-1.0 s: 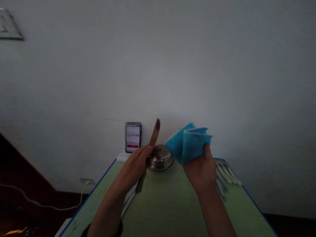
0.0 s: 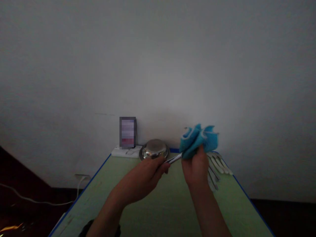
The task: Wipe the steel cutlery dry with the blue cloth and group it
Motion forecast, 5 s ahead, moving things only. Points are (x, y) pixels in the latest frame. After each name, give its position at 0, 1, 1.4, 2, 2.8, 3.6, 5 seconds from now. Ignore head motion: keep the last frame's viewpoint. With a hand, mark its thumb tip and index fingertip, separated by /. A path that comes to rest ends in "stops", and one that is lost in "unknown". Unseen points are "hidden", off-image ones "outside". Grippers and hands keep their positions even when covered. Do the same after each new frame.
blue cloth: (198, 140) (174, 147) (203, 142) (203, 145) (189, 153) (181, 146) (175, 150)
steel table knife: (173, 159) (167, 156) (178, 158) (178, 162) (177, 161) (176, 159) (179, 150)
left hand: (168, 165)/(167, 174) (164, 164)/(164, 163) (156, 172)/(153, 176) (160, 180)/(155, 184) (163, 173)/(161, 181) (165, 172)/(166, 171) (148, 152)/(149, 160)
right hand: (197, 137)/(189, 138) (177, 142)/(171, 142) (208, 136)/(204, 136) (206, 136)/(202, 142) (198, 141)/(193, 153) (194, 142)/(185, 138) (181, 144)/(175, 143)

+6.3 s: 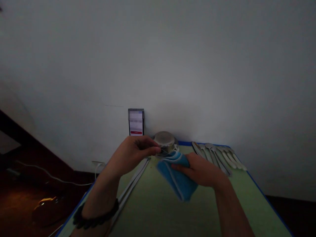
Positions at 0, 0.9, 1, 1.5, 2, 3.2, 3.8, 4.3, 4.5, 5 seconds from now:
blue cloth: (178, 174) (192, 139) (195, 138) (209, 138) (213, 137) (183, 140) (216, 136) (207, 138) (227, 136) (177, 191)
steel table knife: (171, 155) (194, 143) (192, 145) (191, 154) (193, 153) (196, 139) (194, 147) (180, 159) (171, 152) (161, 159)
left hand: (159, 148)/(158, 149) (165, 154)/(168, 155) (177, 172)/(179, 170) (174, 169)/(169, 179) (174, 166)/(168, 177) (179, 157)/(177, 166) (175, 157)/(166, 168) (177, 164)/(169, 175) (163, 159)/(155, 169) (165, 159)/(161, 170)
right hand: (174, 166)/(180, 172) (197, 132)/(188, 134) (200, 133)/(189, 131) (218, 135)/(210, 129) (222, 135)/(212, 130) (190, 139)/(180, 142) (225, 128)/(213, 131) (214, 133)/(210, 131) (232, 131)/(226, 128) (176, 174)/(177, 179)

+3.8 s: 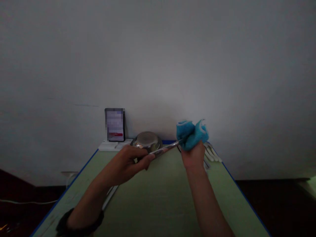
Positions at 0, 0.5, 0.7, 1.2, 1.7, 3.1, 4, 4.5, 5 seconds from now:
blue cloth: (193, 134) (186, 136) (203, 133) (159, 191) (159, 197) (159, 197) (152, 195) (150, 190) (155, 186)
steel table knife: (170, 146) (159, 159) (151, 153) (141, 159) (180, 166) (186, 160) stops
steel table knife: (109, 196) (109, 196) (109, 196) (109, 196) (109, 196) (109, 196) (101, 203) (94, 198) (142, 205)
left hand: (153, 158)/(144, 171) (156, 165)/(149, 176) (141, 161)/(133, 173) (144, 161)/(140, 173) (181, 183)/(175, 190) (162, 173)/(162, 172) (111, 190)/(109, 181) (111, 186)/(109, 180) (147, 182)/(147, 189)
right hand: (200, 125)/(190, 129) (192, 131)/(189, 130) (207, 129)/(203, 126) (157, 175)/(159, 179) (180, 164)/(175, 165) (185, 152)/(184, 149) (147, 220)/(145, 179) (155, 179)/(151, 173) unknown

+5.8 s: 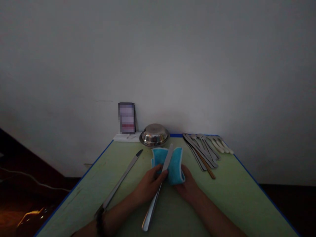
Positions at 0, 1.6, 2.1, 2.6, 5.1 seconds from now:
blue cloth: (169, 165) (175, 162) (174, 160) (181, 159) (178, 166)
steel table knife: (159, 185) (171, 180) (169, 171) (174, 171) (176, 170)
left hand: (168, 171)/(169, 175) (172, 188)/(175, 183) (168, 176)/(170, 175) (170, 181)/(173, 178) (169, 180)/(166, 194)
right hand: (173, 165)/(169, 163) (182, 154)/(177, 155) (175, 152)/(170, 156) (186, 152)/(179, 155) (182, 155)/(175, 163)

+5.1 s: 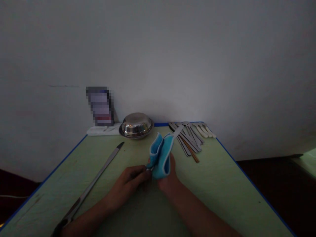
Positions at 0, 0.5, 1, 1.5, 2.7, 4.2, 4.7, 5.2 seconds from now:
blue cloth: (161, 155) (163, 142) (164, 141) (157, 146) hidden (180, 140) (193, 136) (153, 153)
steel table knife: (157, 160) (157, 167) (157, 168) (156, 168) (168, 164) (163, 164) (167, 164) (152, 163)
left hand: (151, 171)/(148, 185) (155, 179)/(151, 191) (155, 179)/(151, 190) (154, 178)/(149, 190) (156, 186)/(150, 201) (157, 178)/(149, 195) (157, 182)/(147, 199) (153, 172)/(146, 188)
right hand: (165, 143)/(158, 153) (165, 139)/(168, 136) (178, 138)/(171, 136) (158, 143)/(158, 140) unknown

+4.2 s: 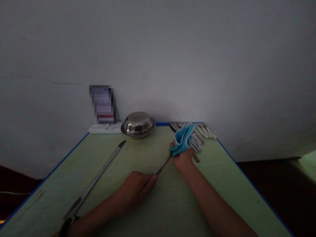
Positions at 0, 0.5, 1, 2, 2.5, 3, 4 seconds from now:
blue cloth: (182, 140) (194, 136) (155, 152) (151, 154) (156, 149) (156, 146) (186, 134)
steel table knife: (165, 163) (169, 163) (154, 162) (153, 161) (156, 164) (152, 165) (166, 168)
left hand: (159, 177)/(150, 193) (159, 180)/(149, 197) (155, 170)/(148, 185) (152, 171)/(147, 184) (152, 175)/(150, 191) (153, 172)/(144, 191) (155, 191)/(140, 211)
right hand: (185, 133)/(180, 142) (200, 129)/(194, 137) (166, 142)/(158, 150) (162, 145)/(154, 153) (166, 142)/(159, 144) (164, 142)/(159, 150) (192, 132)/(189, 134)

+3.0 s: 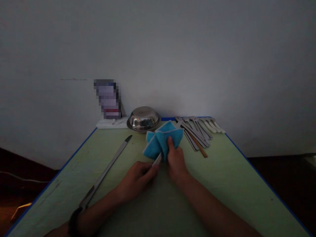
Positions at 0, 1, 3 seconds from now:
blue cloth: (162, 141) (193, 128) (184, 130)
steel table knife: (159, 159) (173, 162) (169, 160)
left hand: (160, 166)/(151, 184) (163, 184)/(149, 202) (162, 178)/(154, 189)
right hand: (170, 137)/(165, 145) (199, 126)/(195, 128) (189, 128)/(184, 128)

